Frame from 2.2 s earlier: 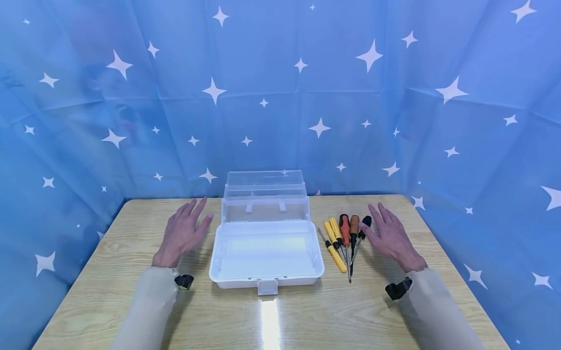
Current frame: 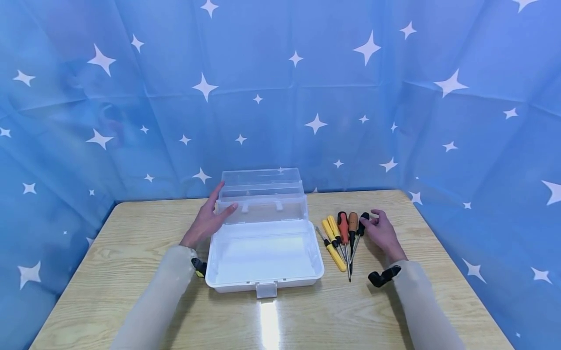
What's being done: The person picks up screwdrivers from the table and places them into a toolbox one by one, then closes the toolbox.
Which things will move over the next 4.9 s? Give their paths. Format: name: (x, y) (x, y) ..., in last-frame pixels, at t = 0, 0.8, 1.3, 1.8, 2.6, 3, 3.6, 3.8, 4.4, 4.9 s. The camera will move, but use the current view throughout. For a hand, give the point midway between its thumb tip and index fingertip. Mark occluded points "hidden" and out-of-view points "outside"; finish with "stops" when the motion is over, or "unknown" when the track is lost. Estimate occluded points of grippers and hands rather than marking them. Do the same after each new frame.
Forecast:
black screwdriver with yellow end cap: (360, 230) (360, 229) (362, 229) (363, 228) (363, 223) (362, 218) (352, 208) (348, 206) (337, 202) (323, 200)
right hand: (375, 214) (373, 214) (374, 213) (376, 212) (375, 206) (373, 199) (358, 190) (354, 188) (342, 185) (324, 186)

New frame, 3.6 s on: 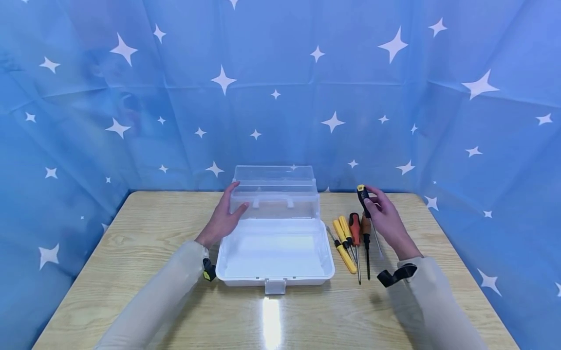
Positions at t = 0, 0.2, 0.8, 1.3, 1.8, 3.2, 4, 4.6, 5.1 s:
black screwdriver with yellow end cap: (367, 210) (363, 208) (353, 203) (339, 201) (315, 204) (261, 253) (258, 263) (262, 270) (262, 269)
right hand: (373, 192) (369, 190) (357, 186) (339, 186) (315, 193) (256, 249) (253, 259) (258, 267) (258, 268)

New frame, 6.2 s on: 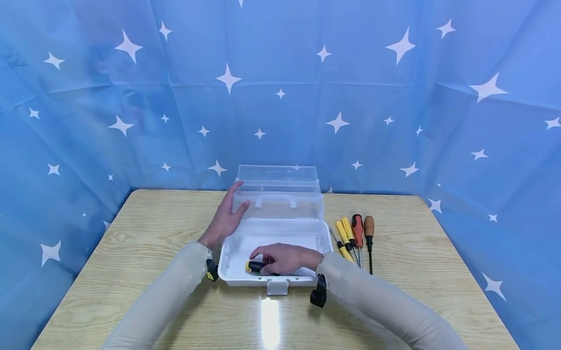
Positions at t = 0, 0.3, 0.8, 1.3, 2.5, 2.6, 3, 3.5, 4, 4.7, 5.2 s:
right hand: (262, 267) (262, 267) (263, 265) (266, 261) (293, 239) (297, 236) (319, 221) (337, 214) (349, 211) (365, 208) (379, 211)

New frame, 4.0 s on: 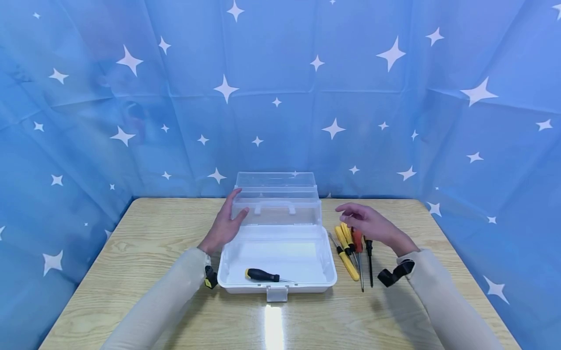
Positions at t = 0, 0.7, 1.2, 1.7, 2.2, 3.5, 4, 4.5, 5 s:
wooden-handled screwdriver: (369, 246) (369, 246) (369, 246) (369, 246) (370, 242) (378, 238) stops
right hand: (347, 215) (363, 212) (377, 215) (381, 220) (378, 224) (378, 226) (378, 226) (380, 223) (380, 219)

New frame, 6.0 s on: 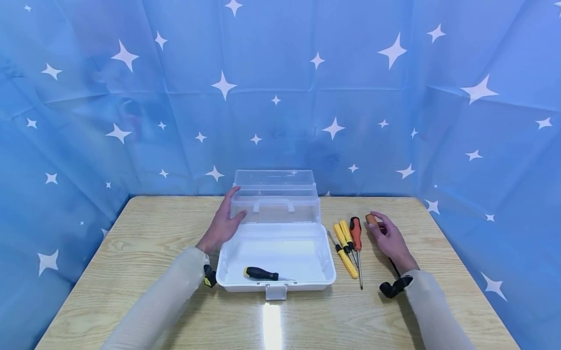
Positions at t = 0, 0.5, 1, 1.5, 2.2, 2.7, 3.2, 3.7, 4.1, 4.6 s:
wooden-handled screwdriver: (378, 232) (378, 232) (378, 232) (379, 230) (374, 226) (367, 223) (363, 219) (354, 217) (347, 218) (339, 218)
right hand: (378, 218) (377, 218) (377, 218) (377, 215) (372, 212) (366, 212) (360, 210) (351, 209) (343, 211) (337, 212)

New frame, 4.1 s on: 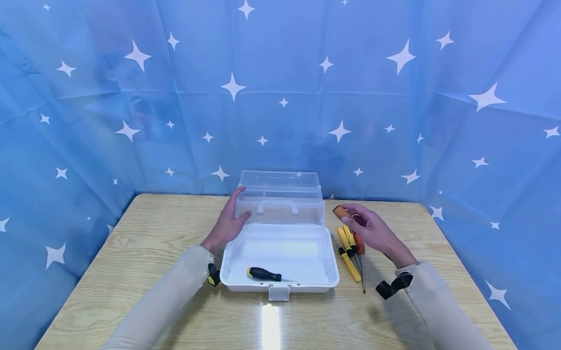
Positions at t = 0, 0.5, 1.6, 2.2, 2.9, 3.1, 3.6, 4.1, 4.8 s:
wooden-handled screwdriver: (352, 221) (344, 221) (330, 227) (322, 231) (313, 234) (311, 236) (304, 241) (296, 249) (286, 261)
right hand: (348, 214) (342, 215) (324, 220) (314, 226) (305, 231) (302, 233) (294, 239) (285, 248) (274, 260)

